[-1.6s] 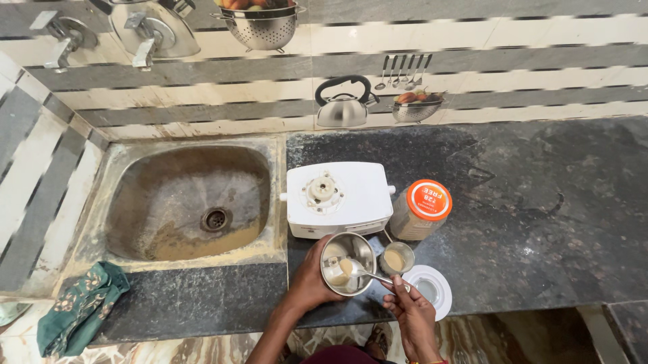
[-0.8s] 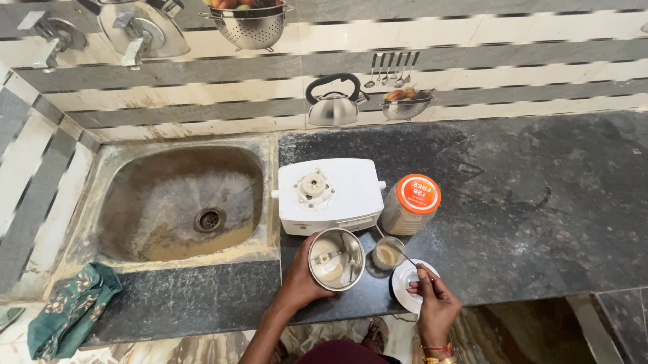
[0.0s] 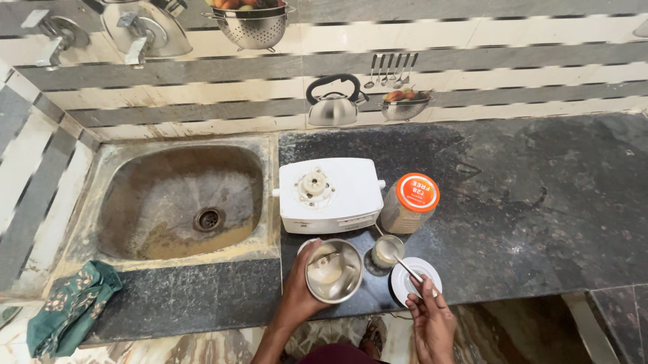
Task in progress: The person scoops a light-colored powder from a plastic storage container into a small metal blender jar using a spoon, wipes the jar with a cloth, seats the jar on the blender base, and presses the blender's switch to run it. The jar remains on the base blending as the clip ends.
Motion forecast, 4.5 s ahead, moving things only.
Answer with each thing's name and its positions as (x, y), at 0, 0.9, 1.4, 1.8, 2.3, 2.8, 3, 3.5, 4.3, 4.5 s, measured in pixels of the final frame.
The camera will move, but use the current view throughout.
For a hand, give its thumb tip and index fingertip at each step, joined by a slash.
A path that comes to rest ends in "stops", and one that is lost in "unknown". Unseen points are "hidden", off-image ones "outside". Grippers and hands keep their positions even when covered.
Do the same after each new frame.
steel blender jar: (332, 270) (339, 277) (348, 274) (357, 276) (351, 276) (338, 269) (333, 266) (323, 260) (343, 281) (349, 277)
metal spoon: (406, 268) (353, 269) (364, 270) (378, 281) (371, 294) (376, 272) (393, 264) (405, 256) (413, 267) (415, 265)
left hand: (342, 300)/(315, 242) (351, 312)/(341, 251) (346, 310)/(361, 250) (349, 307)/(376, 260) (338, 296)/(371, 266) (349, 305)/(325, 240) (345, 298)/(316, 238) (334, 288)/(305, 236) (359, 314)/(325, 253) (363, 309)/(328, 247)
right hand: (430, 285)/(421, 277) (365, 275)/(363, 265) (371, 268)/(371, 261) (390, 278)/(385, 276) (379, 293)/(370, 294) (408, 281)/(397, 279) (423, 275)/(412, 274) (422, 272)/(420, 264) (434, 288)/(426, 282) (433, 293)/(425, 284)

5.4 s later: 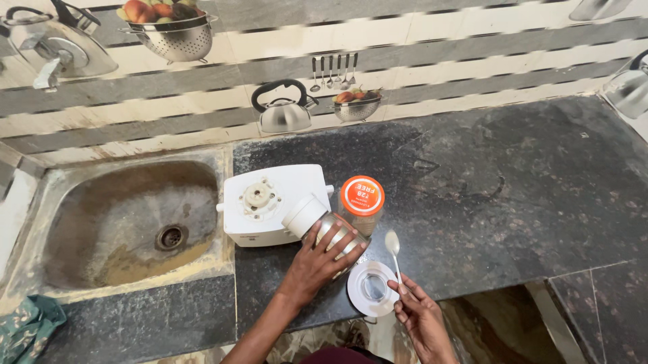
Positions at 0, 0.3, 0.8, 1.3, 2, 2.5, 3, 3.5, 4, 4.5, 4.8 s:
steel blender jar: (326, 232) (331, 230) (337, 235) (340, 235) (319, 237) (254, 300) (222, 318) (228, 341) hidden hidden hidden
metal spoon: (396, 261) (395, 260) (396, 256) (387, 259) (389, 263) (324, 301) (305, 289) stops
green patterned cloth: (26, 328) (26, 328) (26, 328) (26, 328) (26, 328) (26, 328) (26, 328) (26, 328) (26, 328) (26, 328) (43, 326)
left hand: (338, 262)/(363, 243) (340, 261)/(368, 246) (315, 269)/(375, 264) (317, 268)/(380, 263) (340, 268)/(350, 242) (278, 323)/(225, 286) (242, 347)/(204, 307) outside/(205, 308) unknown
right hand: (404, 288)/(399, 277) (402, 286)/(397, 274) (406, 276)/(402, 262) (398, 279)/(394, 266) (403, 289)/(402, 273) (344, 317)/(344, 305) (350, 320)/(367, 312) (244, 359)/(260, 320) outside/(192, 326) (72, 339)/(127, 340) (63, 327)/(104, 337)

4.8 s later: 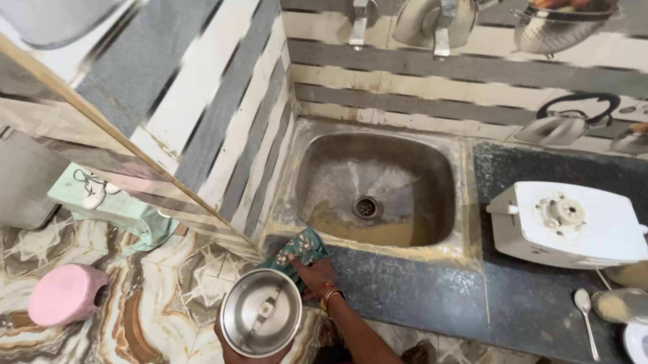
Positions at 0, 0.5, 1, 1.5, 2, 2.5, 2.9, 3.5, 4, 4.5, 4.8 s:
steel blender jar: hidden hidden (389, 287) (430, 284) (428, 283) (432, 286) (431, 290) (430, 293) (423, 304) (369, 290) (333, 299)
green patterned cloth: (302, 253) (364, 283) (477, 309) (517, 294) (499, 291) (494, 291) (486, 302) (456, 337) (461, 332) (472, 302) (408, 263)
right hand: (292, 256)/(309, 276) (390, 275)/(376, 268) (467, 279)/(467, 261) (435, 288)/(424, 271) (435, 300)/(429, 276) (422, 292)/(422, 284) (423, 303)/(425, 296) (419, 301)/(419, 296) (424, 313)/(425, 307) (435, 284)/(420, 281) (396, 245)/(402, 234)

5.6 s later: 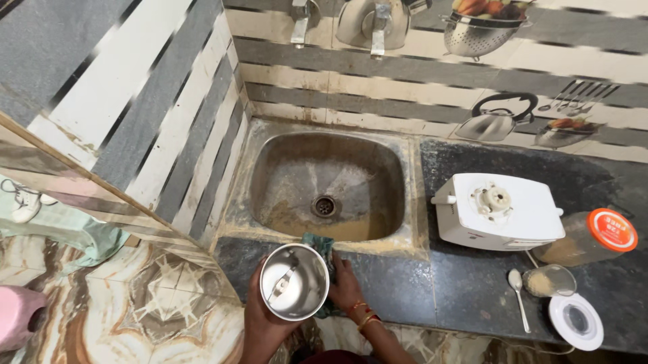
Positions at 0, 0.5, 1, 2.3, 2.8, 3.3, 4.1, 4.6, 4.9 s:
steel blender jar: (294, 282) (391, 276) (494, 242) (580, 282) (622, 272) (630, 279) stops
green patterned cloth: (322, 255) (379, 279) stops
clear plastic container: (579, 241) (579, 241) (579, 241) (579, 241) (579, 241) (576, 240) (601, 233) (518, 245) (492, 240)
orange lid: (614, 231) (614, 231) (614, 231) (614, 231) (614, 231) (592, 227) outside (591, 281) (581, 269)
left hand: (313, 310)/(266, 260) (367, 305)/(335, 243) (392, 252)/(436, 235) (495, 320)/(476, 253) (512, 310)/(492, 248) (435, 307)/(410, 283) (477, 254)/(469, 248) (480, 226)/(482, 219) (473, 222)/(473, 217)
right hand: (323, 275)/(335, 246) (392, 276)/(393, 266) (505, 230)/(451, 228) (535, 329)/(521, 327) (622, 251)/(627, 246) (575, 244)/(598, 206) (637, 280)/outside (547, 296)/(602, 254) (542, 291)/(586, 243)

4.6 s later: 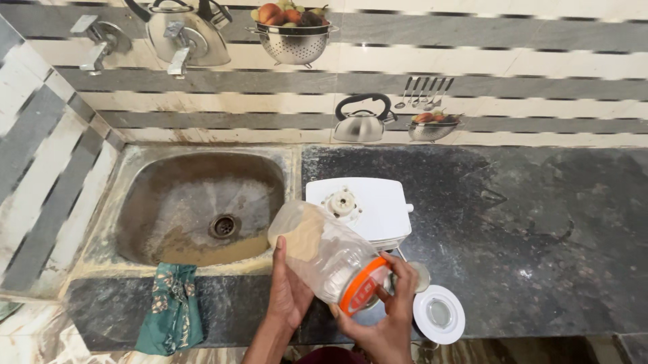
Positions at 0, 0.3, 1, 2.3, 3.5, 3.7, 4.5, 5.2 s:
metal spoon: (392, 303) (392, 303) (392, 303) (386, 294) (409, 298) (428, 293) (348, 292) (343, 275)
clear plastic container: (324, 253) (315, 248) (309, 256) (295, 304) (308, 255) (304, 252) (307, 262) (333, 268)
orange lid: (364, 286) (357, 275) (455, 260) (446, 286) stops
left hand: (278, 239)/(308, 227) (277, 235)/(304, 225) (262, 240)/(290, 235) (256, 272)/(298, 264) (264, 236)/(282, 235) (259, 237)/(277, 235) (259, 242)/(289, 239) (296, 250)/(300, 243)
right hand: (333, 306)/(385, 255) (330, 302)/(374, 245) (430, 272)/(477, 237) (382, 318)/(393, 310) (423, 323)/(420, 317) (448, 325)/(446, 316) (374, 314)/(378, 301) (359, 288)/(361, 272)

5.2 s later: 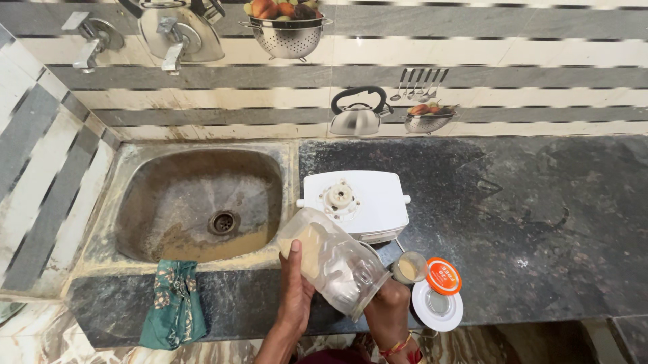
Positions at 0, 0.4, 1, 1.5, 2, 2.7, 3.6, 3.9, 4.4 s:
metal spoon: (342, 268) (340, 268) (362, 275) (362, 275) (372, 270) (363, 267) (382, 287) (406, 272) (352, 279)
clear plastic container: (332, 262) (335, 261) (319, 257) (314, 254) (291, 252) (289, 263) (307, 262) (311, 259) (315, 257)
left hand: (295, 245)/(299, 238) (302, 243)/(294, 236) (276, 239)/(302, 240) (269, 240)/(299, 239) (245, 251)/(272, 246) (243, 261)/(271, 255) (261, 253)/(296, 237) (262, 248)/(297, 240) (267, 246)/(297, 238)
right hand: (359, 280)/(361, 264) (358, 280)/(354, 283) (387, 290)/(386, 281) (390, 291)/(387, 283) (405, 289)/(402, 282) (371, 276)/(371, 266) (402, 309)/(405, 299) (436, 304)/(434, 299) (384, 310)/(384, 294)

